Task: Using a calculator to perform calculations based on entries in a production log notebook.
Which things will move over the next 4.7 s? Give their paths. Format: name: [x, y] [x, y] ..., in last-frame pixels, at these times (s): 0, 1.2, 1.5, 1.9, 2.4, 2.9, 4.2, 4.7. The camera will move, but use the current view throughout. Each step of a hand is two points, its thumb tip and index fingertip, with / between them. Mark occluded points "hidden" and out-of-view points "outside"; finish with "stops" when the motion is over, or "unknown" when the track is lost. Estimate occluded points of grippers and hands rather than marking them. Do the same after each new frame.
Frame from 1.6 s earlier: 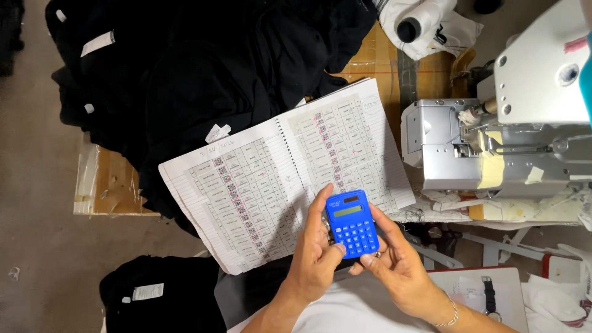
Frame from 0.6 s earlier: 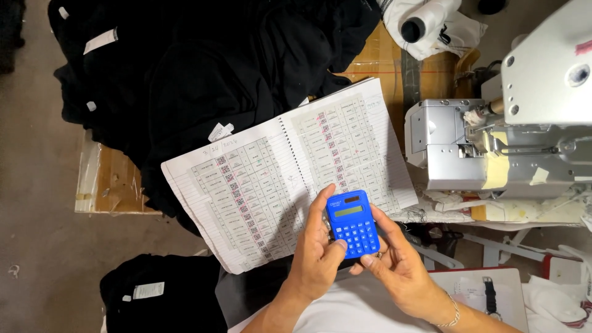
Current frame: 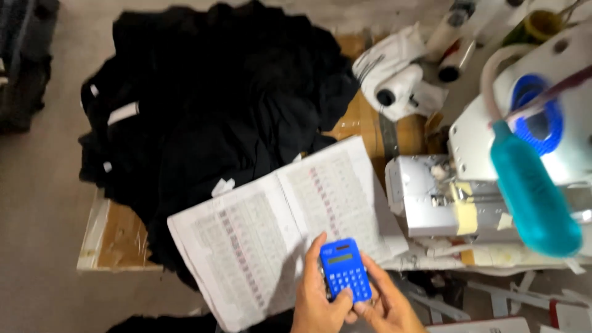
left hand: [342, 295]/[324, 236] [354, 290]/[323, 235] [353, 291]/[323, 235] [335, 298]/[323, 232] [336, 299]/[327, 232] [334, 301]/[328, 237] [333, 290]/[328, 228] [335, 288]/[328, 228]
right hand: [356, 309]/[360, 258] [361, 298]/[359, 257] [363, 297]/[360, 257] [360, 299]/[361, 253] [361, 305]/[362, 252] [361, 306]/[362, 254] [363, 302]/[364, 245] [362, 302]/[364, 247]

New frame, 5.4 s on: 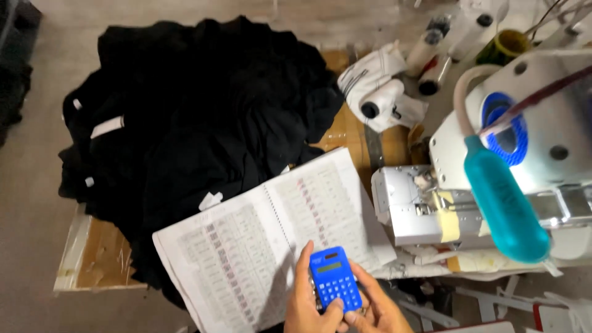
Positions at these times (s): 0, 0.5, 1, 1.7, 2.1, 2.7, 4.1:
left hand: [330, 305]/[311, 245] [329, 306]/[310, 246] [331, 307]/[308, 246] [329, 317]/[306, 244] [326, 313]/[304, 244] [327, 307]/[303, 244] [314, 280]/[296, 241]

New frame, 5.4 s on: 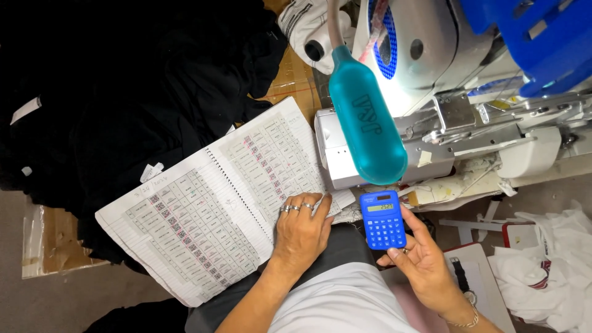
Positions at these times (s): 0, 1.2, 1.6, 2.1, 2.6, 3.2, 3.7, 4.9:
blue pocket calculator: [383, 220] [386, 219] [386, 219] [367, 230] [326, 226] [319, 227] [307, 238] [308, 243]
spiral production log notebook: [231, 200] [231, 200] [228, 201] [239, 198] [256, 197] [243, 187] stops
left hand: [330, 216]/[330, 195] [345, 202]/[345, 196] [344, 200]/[342, 197] [240, 263]/[235, 267] [226, 299]/[222, 287] [205, 306]/[182, 301] [279, 274]/[236, 222] [306, 267]/[281, 221]
right hand: [389, 253]/[399, 205] [392, 253]/[402, 204] [391, 253]/[402, 205] [377, 264]/[381, 215] [343, 256]/[339, 209] [335, 253]/[331, 208] [325, 266]/[320, 216] [327, 265]/[322, 226]

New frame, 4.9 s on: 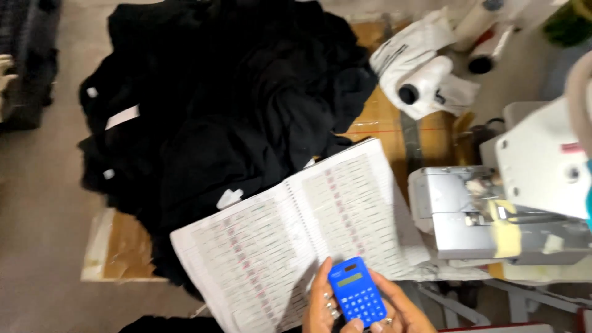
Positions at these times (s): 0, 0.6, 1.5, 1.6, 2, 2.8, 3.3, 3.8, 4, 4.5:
blue pocket calculator: [356, 292] [355, 291] [348, 310] [347, 312] [345, 317] stops
left hand: [356, 322]/[331, 262] [350, 323]/[328, 260] outside/[321, 282] outside/[319, 283] outside/[316, 288] stops
right hand: [373, 321]/[369, 274] [371, 326]/[366, 272] outside/[359, 291] outside/[357, 292] stops

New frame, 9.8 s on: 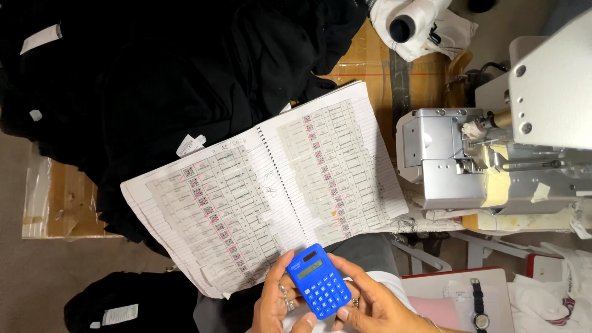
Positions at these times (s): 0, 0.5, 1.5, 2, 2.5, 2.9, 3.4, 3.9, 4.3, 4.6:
blue pocket calculator: [318, 281] [318, 280] [322, 276] [326, 270] [330, 267] [330, 266] stops
left hand: [306, 317]/[291, 255] [306, 316]/[289, 253] [310, 313]/[294, 250] [315, 308]/[299, 244] [320, 308]/[303, 241] [324, 307]/[301, 240] [322, 309]/[302, 236] stops
right hand: [341, 313]/[329, 258] [340, 312]/[329, 257] [342, 309]/[333, 254] [345, 301]/[339, 247] [347, 289]/[343, 240] [349, 286]/[343, 239] [347, 289]/[345, 235] stops

